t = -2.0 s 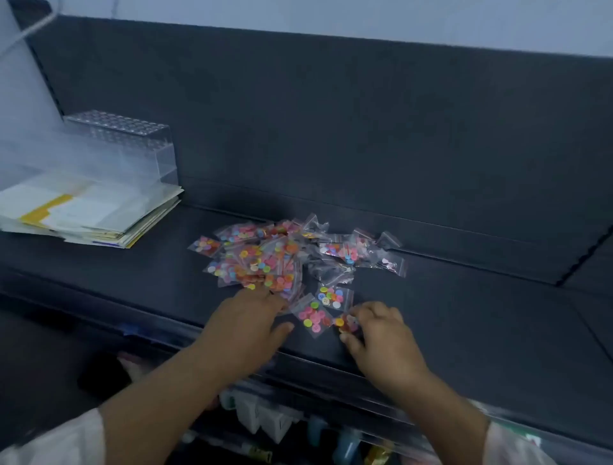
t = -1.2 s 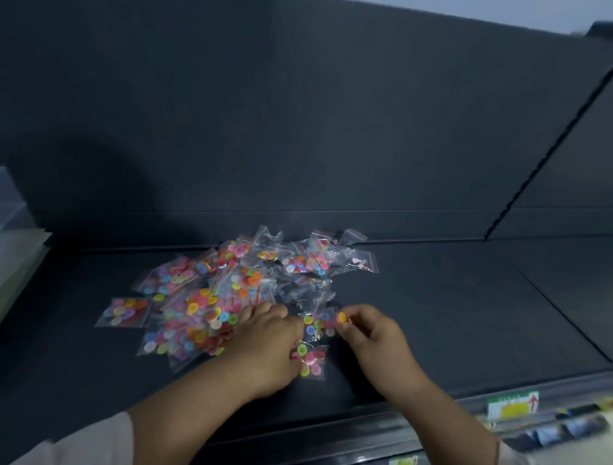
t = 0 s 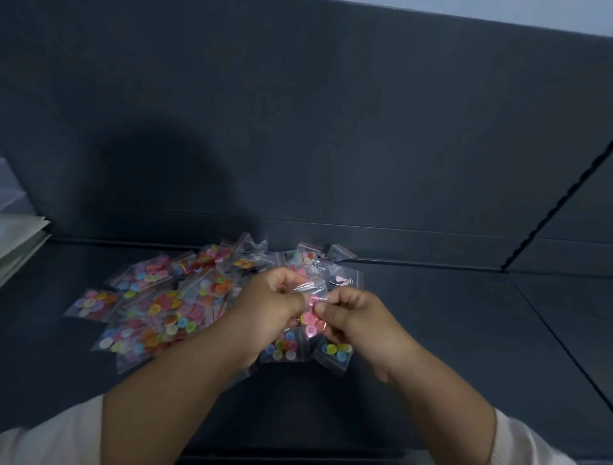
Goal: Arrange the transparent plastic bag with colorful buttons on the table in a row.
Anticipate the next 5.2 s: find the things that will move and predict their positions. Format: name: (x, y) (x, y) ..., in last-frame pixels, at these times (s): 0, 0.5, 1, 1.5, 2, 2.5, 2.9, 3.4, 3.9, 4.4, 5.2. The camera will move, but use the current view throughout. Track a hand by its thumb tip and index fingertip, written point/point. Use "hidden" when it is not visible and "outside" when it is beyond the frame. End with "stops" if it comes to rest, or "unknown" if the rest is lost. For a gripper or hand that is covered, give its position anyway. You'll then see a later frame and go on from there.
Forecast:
small clear bag of mostly pink buttons: (312, 314) (298, 284) (237, 297) (189, 283) (308, 324) (256, 278) (295, 279) (318, 277) (322, 279) (324, 277) (314, 273)
small clear bag of yellow, blue and orange buttons: (334, 352) (334, 352) (334, 352) (334, 352) (334, 352) (334, 352) (270, 320) (272, 285) (281, 290) (285, 281) (278, 267)
pile of small clear button bags: (192, 302) (202, 298) (169, 301) (120, 307) (122, 303) (109, 306) (118, 306) stops
left hand: (309, 294)/(311, 282) (285, 336)/(258, 275) (222, 338)/(206, 279) (162, 323)/(149, 270) (236, 342)/(240, 287) (204, 337)/(202, 281) (268, 369)/(265, 336) (267, 313)/(275, 286) (273, 322)/(272, 309) (274, 321)/(274, 302) (293, 304)/(291, 264)
right hand: (313, 307)/(314, 312) (298, 276)/(294, 289) (234, 282)/(233, 292) (191, 274)/(189, 289) (310, 318)/(301, 329) (258, 275)/(251, 285) (293, 277)/(300, 265) (313, 302)/(308, 272) (311, 310)/(310, 274) (311, 315)/(310, 275) (310, 310)/(305, 275)

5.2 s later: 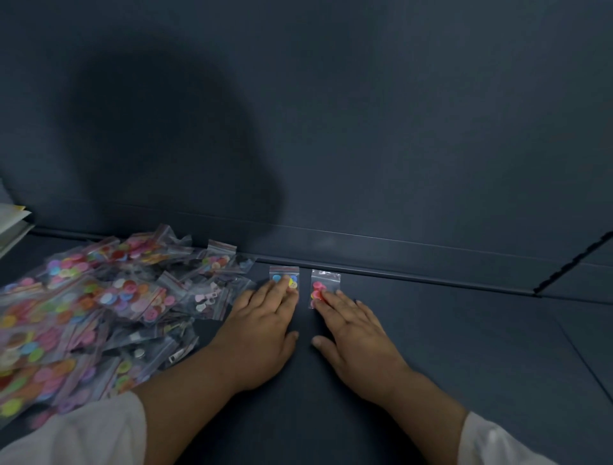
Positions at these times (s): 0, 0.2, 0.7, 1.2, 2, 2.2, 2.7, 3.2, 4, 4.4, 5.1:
small clear bag of multicolored buttons: hidden hidden hidden (136, 301) (196, 305) (209, 312) (309, 331) (385, 322) (367, 295) (368, 298) (370, 303)
small clear bag of orange, white and pink buttons: hidden hidden hidden hidden (169, 292) (186, 284) (285, 296) (313, 308) (322, 302) (352, 301) (397, 299)
left hand: (299, 330)/(298, 278) (300, 327)/(297, 276) (175, 332)/(163, 293) (107, 326)/(111, 282) (157, 297)/(159, 304) (185, 296)/(193, 295) (295, 339)/(296, 311) (316, 305)/(319, 299) (325, 302)/(327, 300) (358, 301)/(357, 298) (364, 345)/(343, 291)
right hand: (318, 338)/(313, 291) (314, 336)/(314, 289) (202, 330)/(205, 289) (127, 317)/(126, 274) (186, 291)/(178, 285) (239, 263)/(186, 295) (305, 333)/(315, 312) (384, 329)/(389, 324) (358, 335)/(354, 284) (366, 298)/(366, 275) (397, 334)/(388, 292)

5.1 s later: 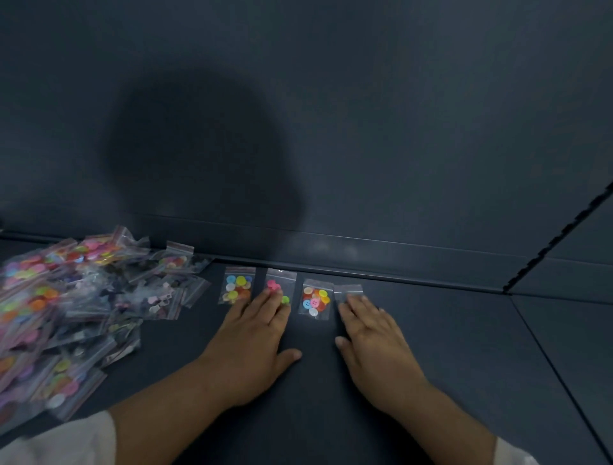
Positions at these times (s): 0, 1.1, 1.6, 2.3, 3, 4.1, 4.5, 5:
small clear bag of multicolored buttons: (316, 300) (310, 289) (308, 294) stops
small clear bag of green, blue and white buttons: hidden hidden hidden hidden hidden (209, 293) (341, 322) (401, 316)
small clear bag of mostly orange and red buttons: hidden hidden hidden hidden hidden (226, 314) (392, 338) (439, 330)
left hand: (305, 342)/(292, 288) (329, 355)/(323, 294) (298, 342)/(294, 283) (51, 341)/(51, 318) outside/(3, 286) (190, 297)/(194, 266) (329, 325)/(340, 297) (395, 313)/(391, 267)
right hand: (339, 332)/(340, 290) (328, 341)/(343, 324) (306, 329)/(314, 290) (94, 331)/(104, 291) (19, 296)/(28, 265) (243, 309)/(243, 306) (396, 333)/(397, 334) (452, 324)/(455, 301)

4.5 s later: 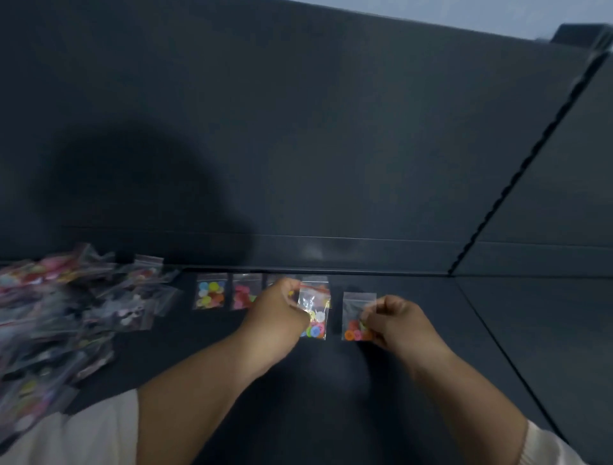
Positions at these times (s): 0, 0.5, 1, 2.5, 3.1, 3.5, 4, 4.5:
small clear bag of green, blue and white buttons: (313, 313) (365, 303) (360, 297) (350, 293) stops
small clear bag of mostly orange and red buttons: (358, 318) (385, 314) (388, 304) (383, 294) stops
left hand: (303, 315)/(311, 289) (360, 300)/(354, 260) (396, 346)/(375, 295) (256, 327)/(238, 288) outside outside outside outside
right hand: (362, 316)/(362, 316) (409, 305)/(410, 285) (400, 337)/(385, 297) (273, 319)/(265, 285) (15, 367)/(23, 329) outside outside outside

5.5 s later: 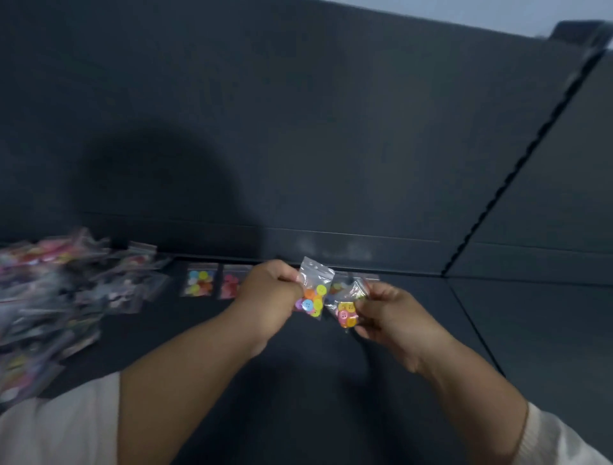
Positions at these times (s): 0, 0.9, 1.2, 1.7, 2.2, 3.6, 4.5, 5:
small clear bag of yellow, pink and green buttons: (348, 305) (411, 296) (402, 292) stops
small clear bag of yellow, orange, blue and purple buttons: (313, 289) (371, 286) (370, 282) (391, 283) (432, 292) stops
left hand: (300, 291)/(306, 283) (362, 285)/(365, 273) (360, 279)/(362, 268) (383, 281)/(386, 270) (404, 295)/(398, 274) (365, 305)/(356, 265) outside outside
right hand: (352, 304)/(344, 297) (414, 314)/(403, 288) (409, 314)/(392, 285) (414, 284)/(403, 288) (438, 289)/(440, 285) (372, 301)/(365, 278) (6, 326)/(28, 298) outside

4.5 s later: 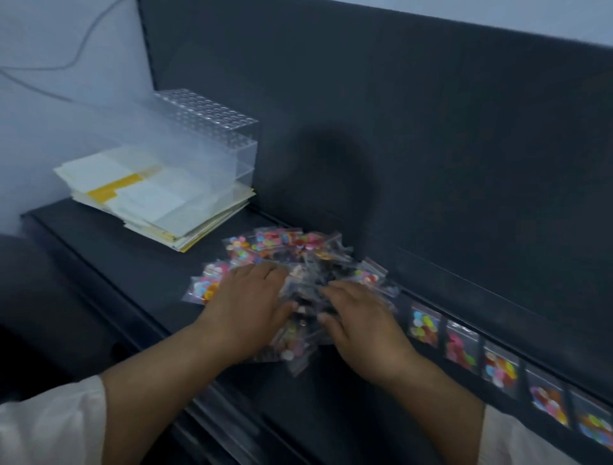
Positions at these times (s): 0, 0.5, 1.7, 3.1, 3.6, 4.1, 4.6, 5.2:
small clear bag of orange, yellow and white buttons: hidden hidden (333, 311) (434, 371) (434, 372) (436, 373) (421, 365) (404, 356)
small clear bag of purple, blue and red buttons: hidden hidden (383, 353) (445, 389) (446, 389) (449, 389) (458, 383) (458, 383)
left hand: (293, 306)/(278, 286) (230, 289)/(233, 278) (337, 292)/(346, 289) (437, 417)/(443, 360) (440, 419)/(445, 358) (437, 415)/(446, 353) (349, 342)/(341, 289) (220, 293)/(215, 273)
right hand: (317, 310)/(320, 287) (249, 283)/(256, 264) (395, 334)/(391, 315) (463, 433)/(448, 375) (457, 422)/(454, 372) (458, 412)/(455, 361) (355, 345)/(351, 307) (238, 292)/(245, 265)

